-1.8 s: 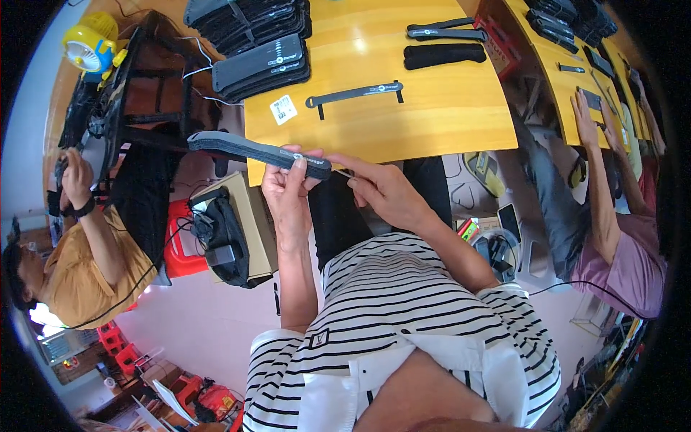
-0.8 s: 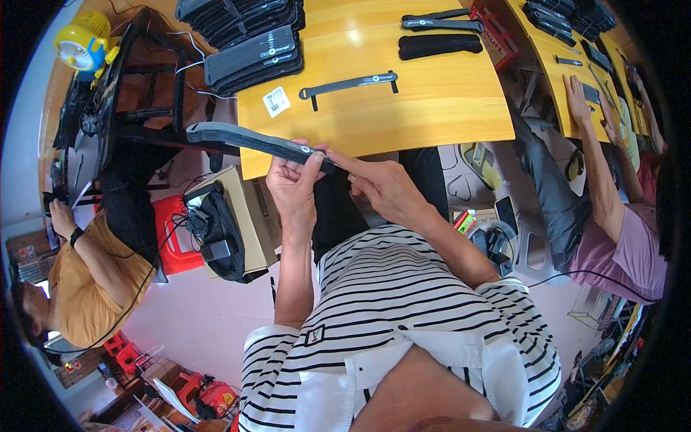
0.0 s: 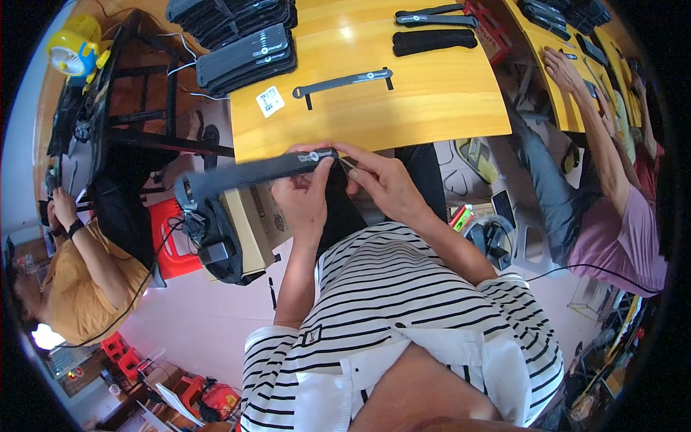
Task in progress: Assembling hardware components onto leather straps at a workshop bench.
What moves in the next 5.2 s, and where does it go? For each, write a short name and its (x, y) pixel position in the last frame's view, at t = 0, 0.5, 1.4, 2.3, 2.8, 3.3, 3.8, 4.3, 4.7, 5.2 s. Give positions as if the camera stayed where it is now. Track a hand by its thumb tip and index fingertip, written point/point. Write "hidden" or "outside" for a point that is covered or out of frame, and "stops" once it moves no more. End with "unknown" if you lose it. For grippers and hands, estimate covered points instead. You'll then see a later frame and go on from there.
stack of black straps: (259, 171) (277, 194) (290, 140) (311, 138) (303, 137) (330, 140) (380, 165) (407, 182) (409, 165) (417, 175)
yellow-handled screwdriver: (355, 170) (356, 171) (371, 176) (375, 186) (374, 180) (390, 180) (418, 195) (447, 213) (445, 218) (448, 142)
left hand: (326, 160)/(310, 145) (334, 165)/(322, 151) (319, 160)/(323, 148) (340, 167)/(344, 155) (348, 168)/(343, 151) (362, 183)/(362, 165) (398, 234)/(404, 208) (413, 241)/(420, 218) (422, 234)/(429, 207) (430, 240)/(434, 213)
right hand: (351, 174)/(337, 141) (351, 171)/(337, 149) (366, 181)/(346, 153) (369, 183)/(349, 168) (372, 176)/(355, 159) (376, 192)/(367, 178) (402, 157)/(403, 155) (425, 244)/(416, 214) (421, 227)/(417, 217) (432, 131)/(427, 130)

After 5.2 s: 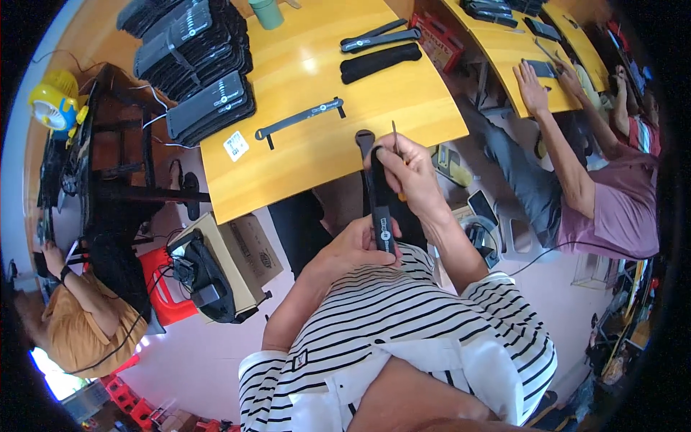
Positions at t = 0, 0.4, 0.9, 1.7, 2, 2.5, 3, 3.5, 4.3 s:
stack of black straps: (375, 197) (350, 175) (281, 249) (225, 176) (222, 161) stops
yellow-handled screwdriver: (397, 160) (392, 177) (525, 95) (424, 153) (372, 158) (393, 151) (389, 138) (367, 111) (365, 104)
black strap with white logo: (379, 173) (372, 181) (476, 76) (377, 188) (344, 178) (331, 176) (314, 172) (301, 134) (304, 123)
left hand: (397, 255)/(399, 229) (369, 198)/(371, 186) (291, 261)/(296, 256) (235, 179)/(224, 174) (342, 179)/(344, 175) (339, 177)/(337, 180) (287, 184)/(289, 184) (262, 148)/(261, 144) (262, 139)/(261, 135)
right hand: (380, 152)/(376, 153) (382, 158)/(372, 160) (533, 73)/(527, 64) (410, 143)/(405, 138) (355, 158)/(350, 151) (371, 153)/(370, 153) (369, 142)/(370, 144) (348, 115)/(350, 118) (350, 108)/(352, 113)

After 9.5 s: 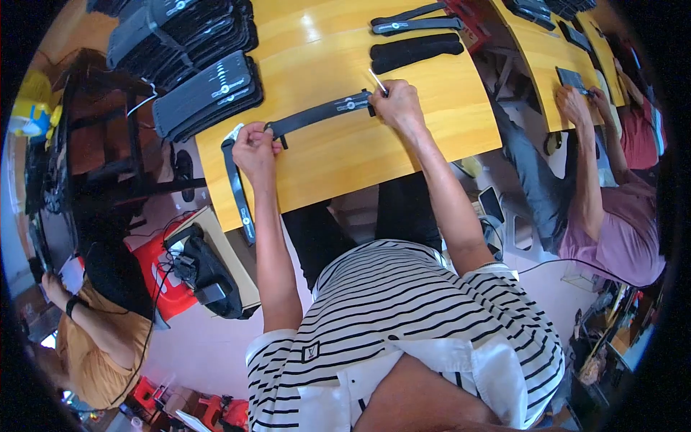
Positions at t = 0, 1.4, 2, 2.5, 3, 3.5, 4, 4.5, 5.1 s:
stack of black straps: (236, 189) (236, 189) (236, 189) (236, 183) (263, 216) (270, 198) (247, 214) (244, 214) (309, 272)
yellow-handled screwdriver: (384, 93) (386, 114) (391, 113) (418, 168) (351, 231) (373, 221) (349, 225) (352, 224) (354, 228)
right hand: (373, 97)/(377, 101) (372, 111)/(371, 95) (376, 112)/(376, 94) (405, 159)/(400, 146) (341, 236)/(340, 217) (360, 204)/(341, 200) (349, 223)/(325, 199) (352, 222)/(329, 200) (345, 217)/(328, 192)

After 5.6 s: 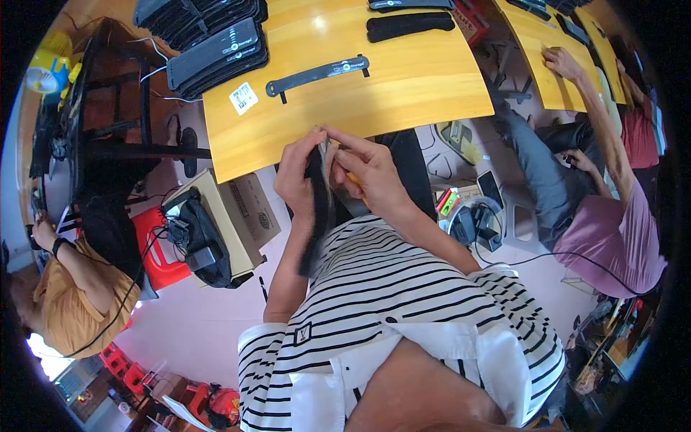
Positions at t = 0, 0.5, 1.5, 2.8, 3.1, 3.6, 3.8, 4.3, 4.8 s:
stack of black straps: (318, 205) (246, 149) (292, 145) (331, 140) (355, 147) (385, 150) (366, 158) (354, 214) (235, 146)
yellow-handled screwdriver: (351, 176) (349, 162) (358, 177) (373, 178) (399, 175) (420, 136) (403, 154) (527, 72) (523, 105)
black strap with white logo: hidden hidden hidden hidden hidden (395, 146) (380, 166) (502, 57) (468, 143)
left hand: (326, 148)/(319, 134) (311, 150)/(307, 139) (308, 159)/(325, 155) (344, 175)/(357, 180) (364, 183)/(375, 190) (385, 201)/(392, 199) (382, 170)/(388, 158) (344, 235)/(348, 231) (235, 144)/(238, 138)
right hand: (339, 153)/(326, 132) (343, 158)/(330, 142) (363, 177)/(332, 161) (369, 180)/(351, 166) (375, 183)/(369, 174) (403, 120)/(396, 123) (387, 141)/(380, 144) (530, 52)/(531, 50) (514, 83)/(508, 69)

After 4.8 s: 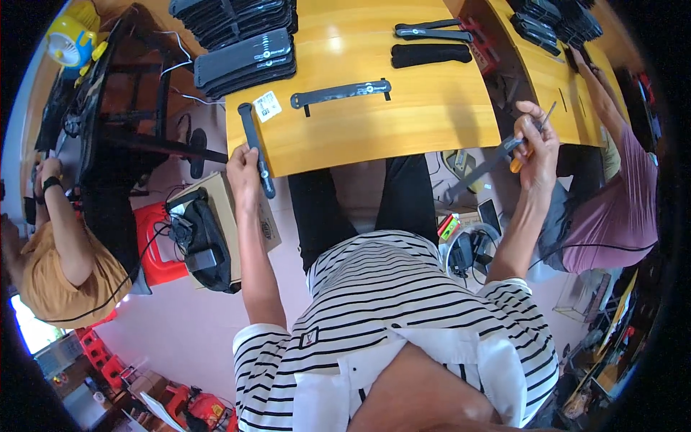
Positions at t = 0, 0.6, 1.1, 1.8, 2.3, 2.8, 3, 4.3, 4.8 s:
stack of black straps: (256, 149) (264, 120) stops
yellow-handled screwdriver: (532, 138) (435, 165) (434, 147) (423, 119) (413, 94) stops
black strap with white logo: (480, 171) (397, 203) (377, 175) (347, 120) (343, 99) stops
left hand: (255, 147)/(258, 142) (370, 174)/(377, 157) (387, 177)/(388, 181) (299, 126)/(301, 129) (298, 107)/(297, 108) stops
right hand: (527, 118)/(522, 105) (414, 164)/(404, 145) (412, 158)/(412, 140) (403, 111)/(403, 113) (394, 94)/(396, 97) stops

